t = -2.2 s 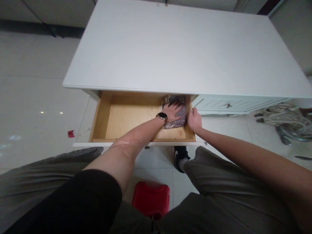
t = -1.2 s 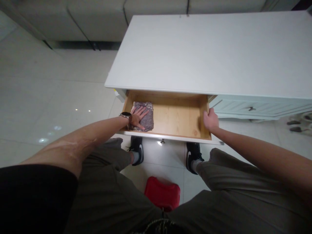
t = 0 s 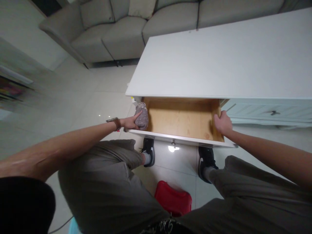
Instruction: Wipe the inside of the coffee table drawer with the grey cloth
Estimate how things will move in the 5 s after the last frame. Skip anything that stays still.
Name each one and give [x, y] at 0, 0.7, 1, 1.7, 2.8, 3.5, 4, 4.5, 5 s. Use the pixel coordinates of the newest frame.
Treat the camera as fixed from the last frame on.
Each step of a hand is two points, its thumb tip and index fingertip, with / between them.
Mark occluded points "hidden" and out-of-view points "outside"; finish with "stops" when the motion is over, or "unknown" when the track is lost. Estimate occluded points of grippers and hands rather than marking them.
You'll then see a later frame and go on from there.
grey patterned cloth: [141, 116] [145, 107] [143, 111] [144, 111] [153, 111] [156, 104] [212, 107] [219, 111] [218, 125]
left hand: [139, 126]/[141, 111] [149, 113]/[147, 103] [147, 119]/[146, 108] [147, 120]/[146, 109] [156, 113]/[152, 109] [167, 99]/[156, 97] [222, 111]/[220, 103] [228, 121]/[226, 116] [224, 145]/[222, 132]
right hand: [215, 115]/[218, 115] [217, 118]/[219, 116] [218, 124]/[220, 122] [218, 123]/[220, 121] [217, 121]/[219, 119] [218, 124]/[217, 122] [215, 123]/[217, 120] [217, 133]/[216, 132] [221, 124]/[218, 124]

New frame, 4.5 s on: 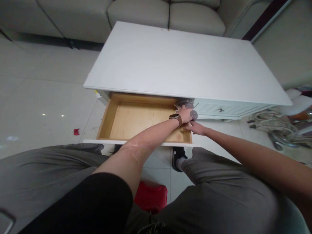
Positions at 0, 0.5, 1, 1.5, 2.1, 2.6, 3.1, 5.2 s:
grey patterned cloth: [187, 109] [186, 122] [182, 122] [190, 129] [186, 138] [173, 137] [161, 137] [172, 127]
left hand: [194, 118]/[192, 114] [191, 138]/[190, 127] [97, 149]/[113, 140] [95, 144]/[96, 142] [95, 143]/[102, 141] [87, 127]/[89, 122] [95, 131]/[97, 124] [92, 150]/[94, 143]
right hand: [186, 128]/[185, 128] [189, 120]/[186, 121] [184, 129]/[181, 120] [191, 133]/[187, 129] [183, 140]/[187, 142] unknown

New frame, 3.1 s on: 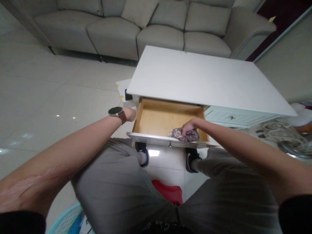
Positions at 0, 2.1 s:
grey patterned cloth: [184, 135] [189, 129]
left hand: [135, 125]/[134, 120] [132, 140]/[132, 135]
right hand: [185, 139]/[186, 140] [189, 138]/[186, 127]

